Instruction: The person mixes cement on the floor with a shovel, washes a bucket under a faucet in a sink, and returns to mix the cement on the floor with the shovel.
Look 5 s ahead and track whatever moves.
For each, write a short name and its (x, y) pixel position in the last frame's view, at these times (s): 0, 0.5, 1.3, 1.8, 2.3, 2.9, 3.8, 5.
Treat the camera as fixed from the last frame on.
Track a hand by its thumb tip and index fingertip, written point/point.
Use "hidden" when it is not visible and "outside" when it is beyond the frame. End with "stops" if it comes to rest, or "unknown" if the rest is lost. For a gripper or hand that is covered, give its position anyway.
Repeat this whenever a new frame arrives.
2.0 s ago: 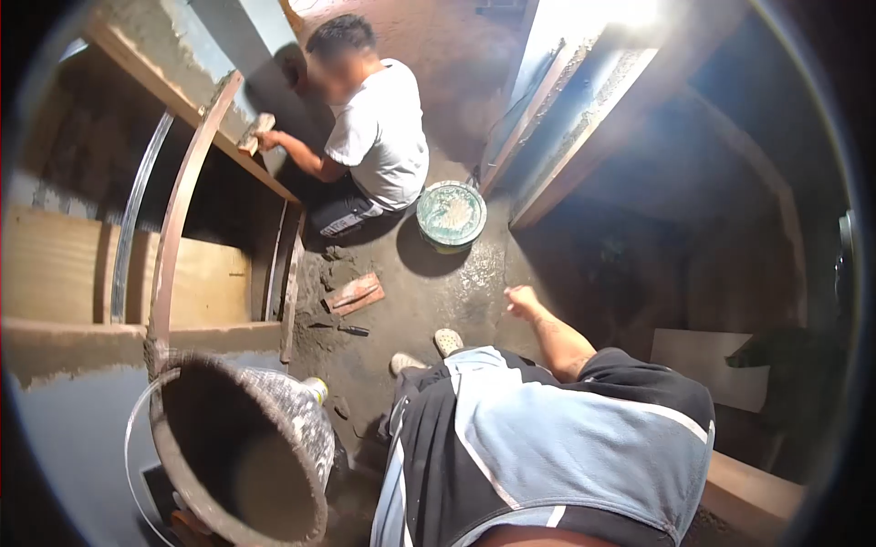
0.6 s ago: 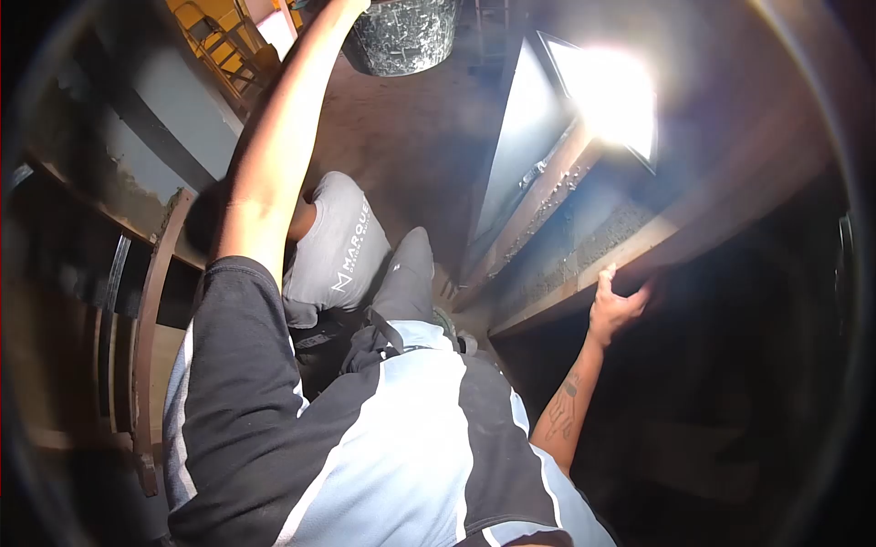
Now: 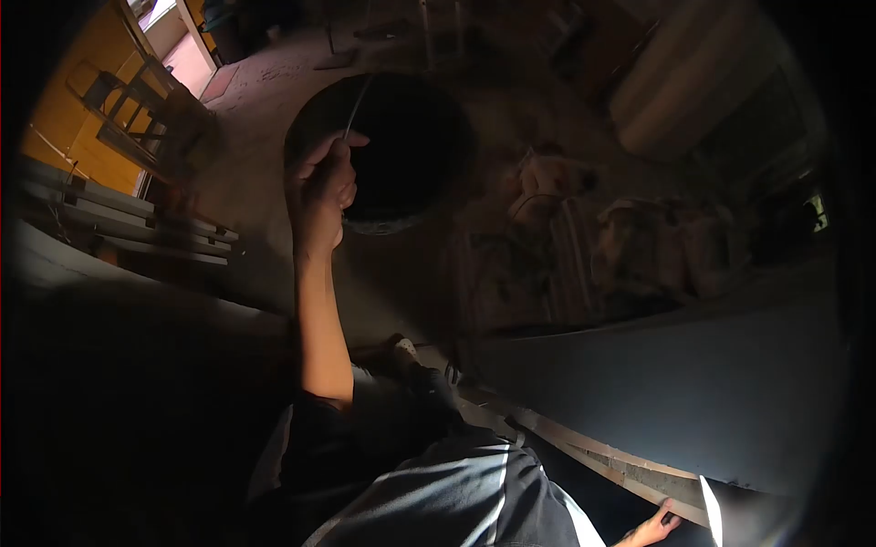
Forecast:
black cement-stained bucket: (379, 153) (353, 103) (379, 88) (422, 21) outside outside outside outside
shovel with black D-handle: hidden hidden (470, 10) (470, 10) (470, 10) (470, 10) (470, 10) (497, 4)
left hand: (344, 140)/(361, 138) (306, 112)/(319, 114) (334, 78)/(341, 82) unknown
right hand: (675, 499)/(682, 498) (623, 424)/(636, 428) (495, 261)/(500, 266) unknown

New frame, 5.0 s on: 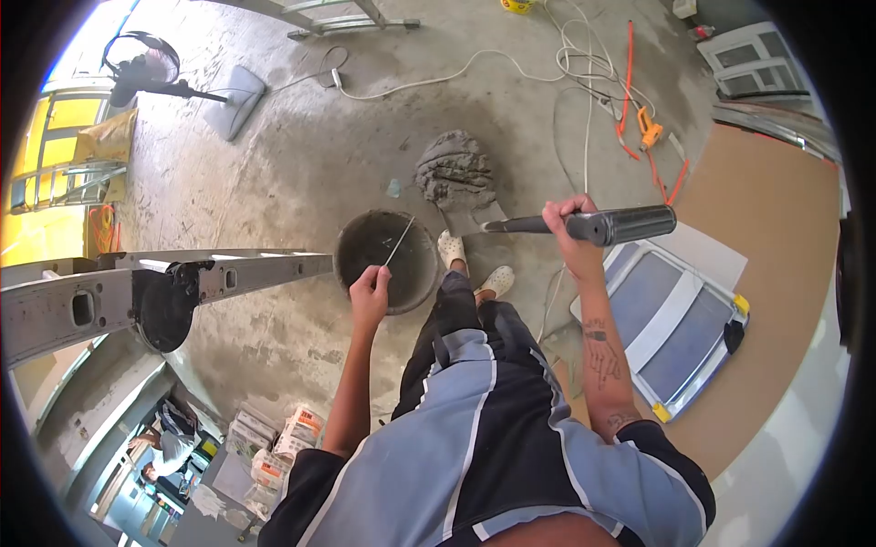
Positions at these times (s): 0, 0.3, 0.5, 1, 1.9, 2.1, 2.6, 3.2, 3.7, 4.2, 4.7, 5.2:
black cement-stained bucket: (386, 260) (405, 232) (419, 218) (436, 202) (437, 197) (437, 197) (433, 225) (408, 335) (383, 339) (389, 333) stops
shovel with black D-handle: (545, 224) (531, 249) (541, 255) (559, 273) (549, 288) (549, 288) (574, 253) (494, 167) (491, 168) (467, 225) (480, 270) (460, 276)
left hand: (384, 264)/(386, 272) (410, 230)/(420, 210) (431, 210)/(442, 190) (454, 189)/(465, 174) unknown
right hand: (546, 206)/(564, 209) (528, 257)/(545, 244) (545, 266)/(559, 240) (576, 276)/(596, 267) (576, 278)/(593, 269) (574, 278)/(593, 271) (581, 258)/(603, 245) (468, 229)/(463, 217) (441, 233)/(441, 226) (424, 304)/(408, 292) (465, 240)/(468, 247) (443, 283)/(443, 285)

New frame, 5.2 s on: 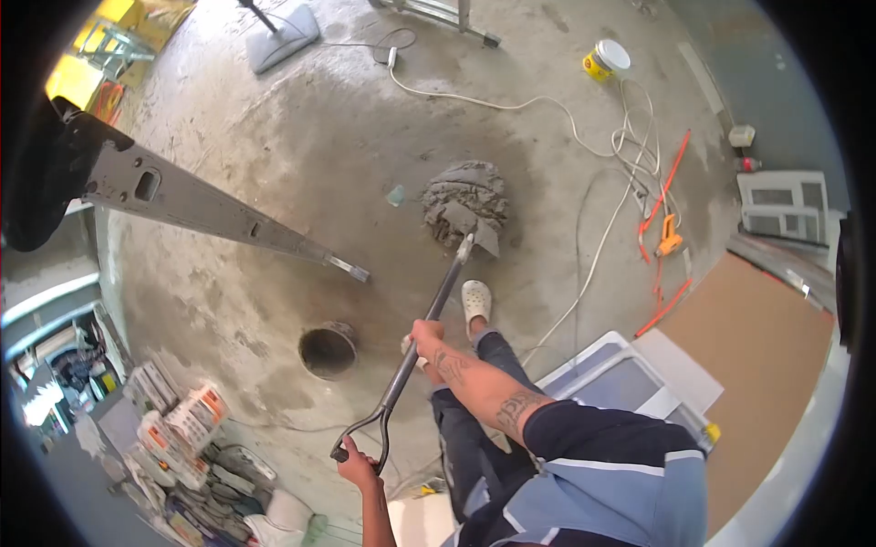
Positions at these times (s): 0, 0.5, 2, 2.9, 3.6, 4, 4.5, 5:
shovel with black D-handle: (431, 317) (450, 377) (491, 300) (465, 329) (419, 375) (409, 386) (411, 386) (424, 377)
left hand: (345, 432)/(354, 444) (380, 493)/(383, 501) (419, 372)/(424, 382) (391, 438)/(390, 451) (360, 481)/(363, 489) (352, 485)/(355, 493) (362, 491)/(362, 500) (388, 486)/(384, 492)
right hand: (416, 320)/(415, 322) (452, 332)/(454, 334) (500, 258)/(499, 258) (460, 284)/(457, 285) (422, 342)/(422, 340) (413, 348)/(414, 350) (415, 347)/(414, 347) (428, 341)/(427, 339)

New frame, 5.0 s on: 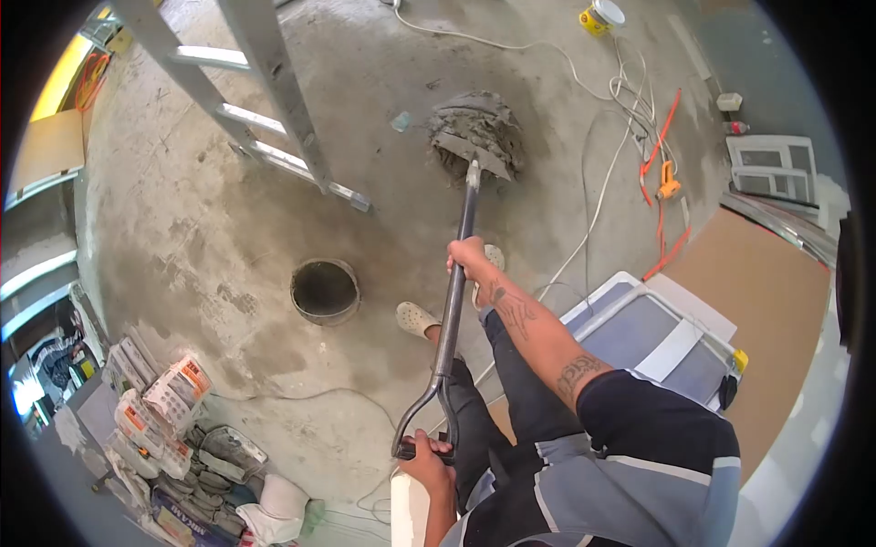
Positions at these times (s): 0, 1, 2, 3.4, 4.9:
shovel with black D-handle: (457, 279) (438, 294) (448, 327) (462, 241) (493, 255)
left hand: (420, 428)/(416, 438) (377, 436)/(375, 446) (405, 506)/(386, 507) (496, 436)/(480, 460) (500, 469)/(492, 484)
right hand: (453, 247)/(452, 246) (435, 257)/(435, 260) (448, 258)/(454, 264) (431, 213)/(438, 217) (465, 222)/(469, 224)

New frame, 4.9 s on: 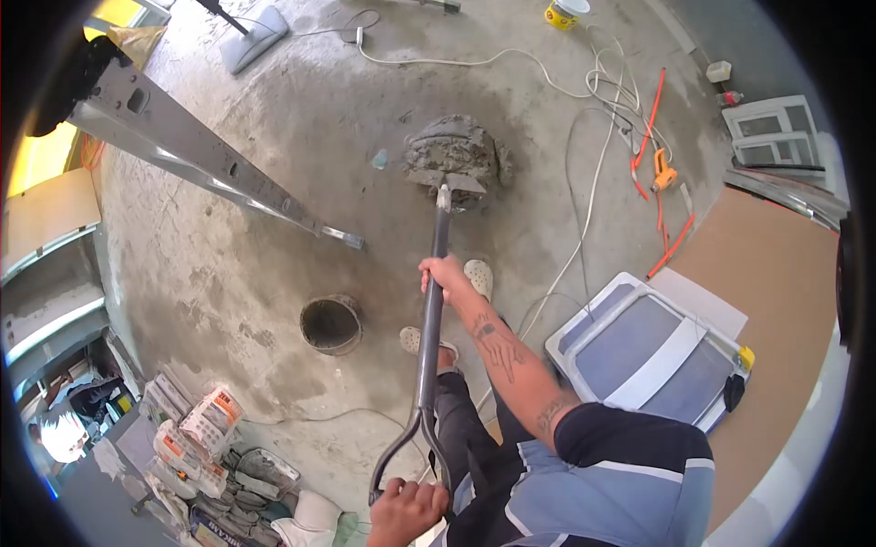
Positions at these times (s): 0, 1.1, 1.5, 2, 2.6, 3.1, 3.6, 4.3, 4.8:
shovel with black D-handle: (434, 301) (449, 278) (463, 281) (473, 270) (507, 197) (488, 224) (487, 196) (428, 232) (416, 267)
left hand: (436, 485)/(429, 497) (470, 437)/(465, 439) (485, 434)/(480, 440) (517, 429)/(517, 433) (567, 346)/(565, 358) (500, 421)/(499, 414) (499, 410)/(504, 418) (393, 405)/(389, 398) (393, 429)/(390, 423)
right hand: (423, 265)/(426, 267) (433, 239)/(435, 240) (442, 239)/(445, 241) (449, 239)/(451, 239) (478, 174)/(479, 176) (463, 197)/(466, 200) (460, 159)/(463, 163) (425, 197)/(426, 202) (415, 222)/(417, 224)

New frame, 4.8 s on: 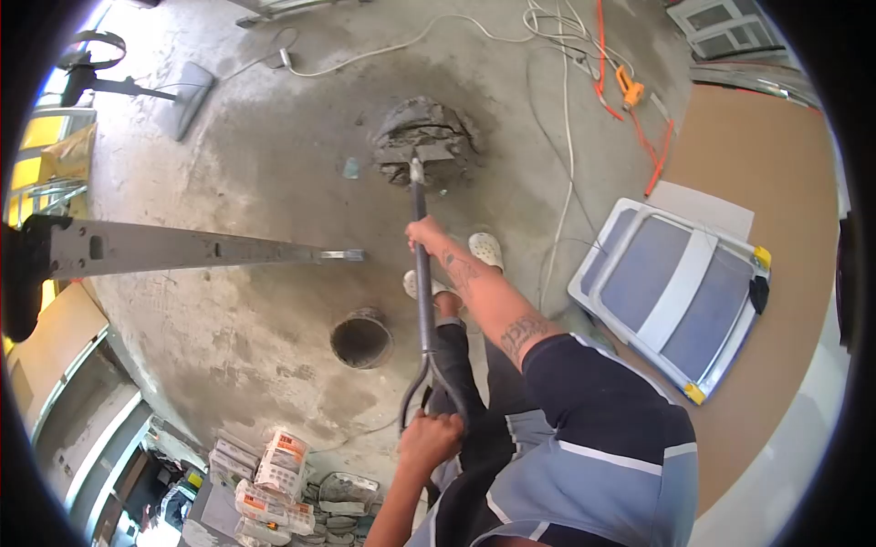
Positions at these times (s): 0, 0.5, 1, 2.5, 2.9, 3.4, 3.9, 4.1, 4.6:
shovel with black D-handle: (423, 273) (431, 246) (474, 201) (467, 285) (435, 251) (525, 222) (641, 161) (658, 129) (603, 88)
left hand: (452, 431)/(447, 427) (472, 423)/(468, 431) (554, 369)/(547, 366) (544, 424)/(541, 438) (573, 421)/(549, 453) (655, 469)/(687, 442) (794, 278)/(797, 250) (783, 184)/(783, 161) (719, 88)/(718, 78)
right hand: (407, 225)/(410, 227) (408, 185)/(410, 186) (439, 172)/(442, 171) (430, 232)/(432, 232) (381, 166)/(387, 175) (452, 208)/(455, 214) (553, 172)/(553, 169) (586, 144)/(588, 142) (585, 94)/(588, 92)

